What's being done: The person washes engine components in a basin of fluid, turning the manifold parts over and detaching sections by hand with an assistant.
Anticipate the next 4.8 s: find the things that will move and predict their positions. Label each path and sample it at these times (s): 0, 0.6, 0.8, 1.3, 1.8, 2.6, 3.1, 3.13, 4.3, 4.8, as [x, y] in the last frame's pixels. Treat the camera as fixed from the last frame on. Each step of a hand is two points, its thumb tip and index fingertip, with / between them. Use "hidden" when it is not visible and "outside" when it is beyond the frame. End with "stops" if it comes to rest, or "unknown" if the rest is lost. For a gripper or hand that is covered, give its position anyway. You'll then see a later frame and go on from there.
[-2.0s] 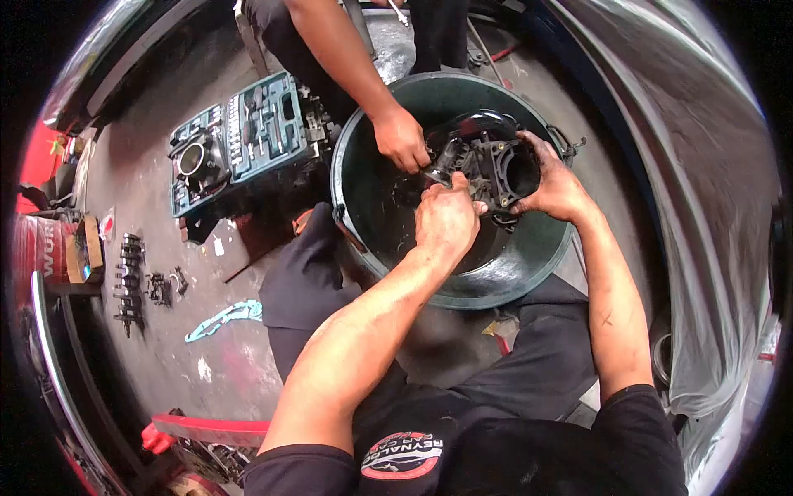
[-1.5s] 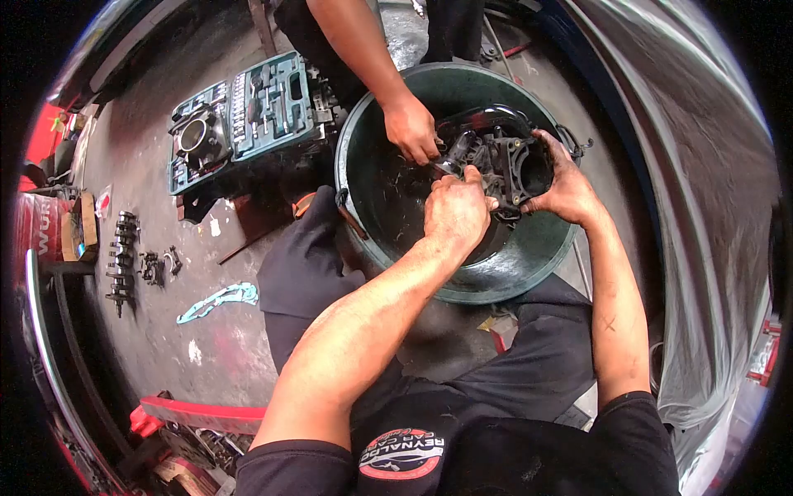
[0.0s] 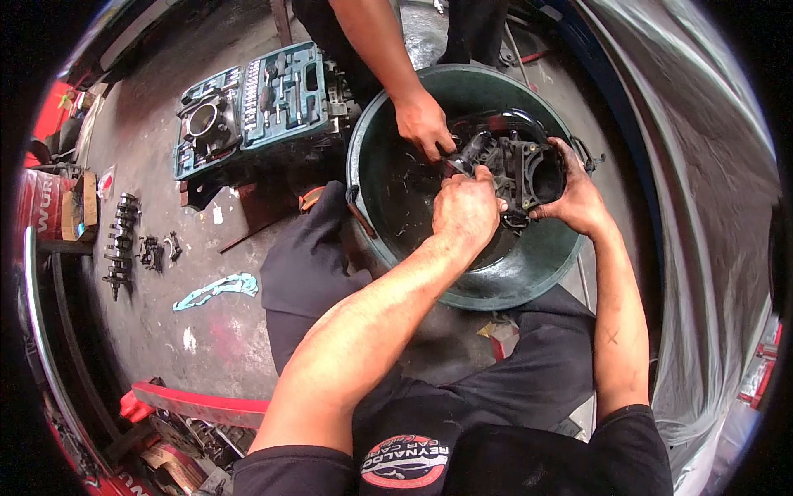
black intake manifold with metal throttle body: [502, 161] [506, 164] [505, 164] [500, 169] [493, 169] [493, 171] [509, 161] [511, 163] [501, 184] [518, 201]
left hand: [500, 203]/[478, 175] [505, 209]/[482, 184] [504, 211]/[481, 187] [508, 222]/[485, 196] [514, 228]/[491, 197] [517, 231]/[495, 199] [530, 233]/[505, 205] [532, 234]/[506, 205] [513, 300]/[533, 260] [494, 325]/[505, 293]

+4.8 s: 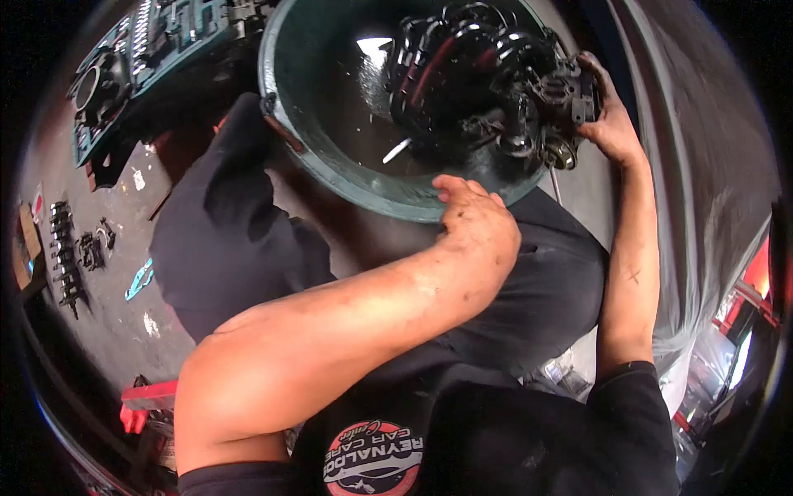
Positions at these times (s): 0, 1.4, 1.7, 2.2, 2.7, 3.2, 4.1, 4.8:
black intake manifold with metal throttle body: [486, 89] [493, 96] [492, 95] [493, 93] [494, 92] [492, 90] [519, 88] [529, 84]
left hand: [472, 244]/[480, 202] [465, 241]/[469, 205] [460, 237]/[464, 200] [439, 226]/[449, 181] [433, 219]/[439, 179] [437, 233]/[442, 183] [519, 185]/[511, 174] [546, 135]/[543, 139]
right hand: [576, 126]/[577, 59] [577, 139]/[591, 79] [577, 138]/[597, 85] [577, 149]/[593, 86] [591, 126]/[602, 89] [604, 125]/[606, 95] [591, 130]/[601, 103] [594, 120]/[598, 88]

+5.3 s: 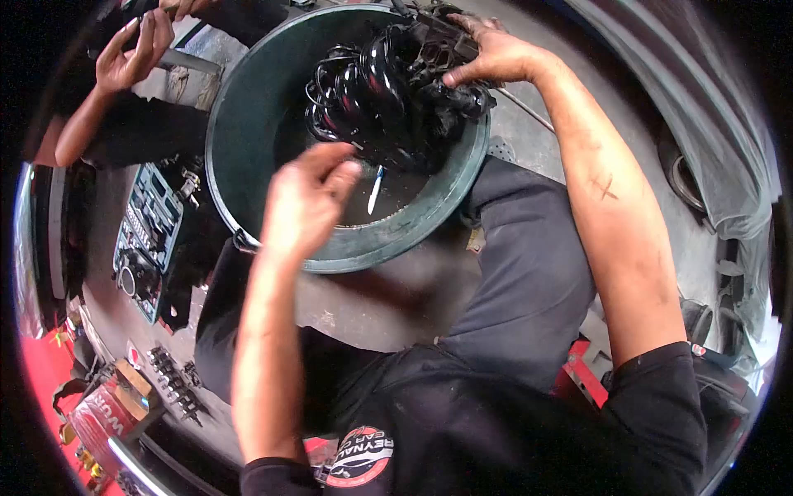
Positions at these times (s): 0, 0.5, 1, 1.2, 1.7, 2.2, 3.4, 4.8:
black intake manifold with metal throttle body: [390, 94] [366, 99] [355, 91] [349, 95] [362, 99] [361, 96] [373, 93] [379, 78]
left hand: [354, 167]/[346, 152] [215, 166]/[207, 155] [176, 181]/[176, 170] [189, 179]/[187, 167] [209, 168]/[206, 158] [209, 180]/[200, 169] [224, 172]/[215, 159] [248, 169]/[240, 158]
right hand: [455, 70]/[454, 15] [417, 40]/[445, 7] [392, 23]/[427, 1] [390, 18]/[410, 7] [396, 10]/[415, 6] [395, 9]/[414, 3] [409, 1]/outside [407, 3]/outside

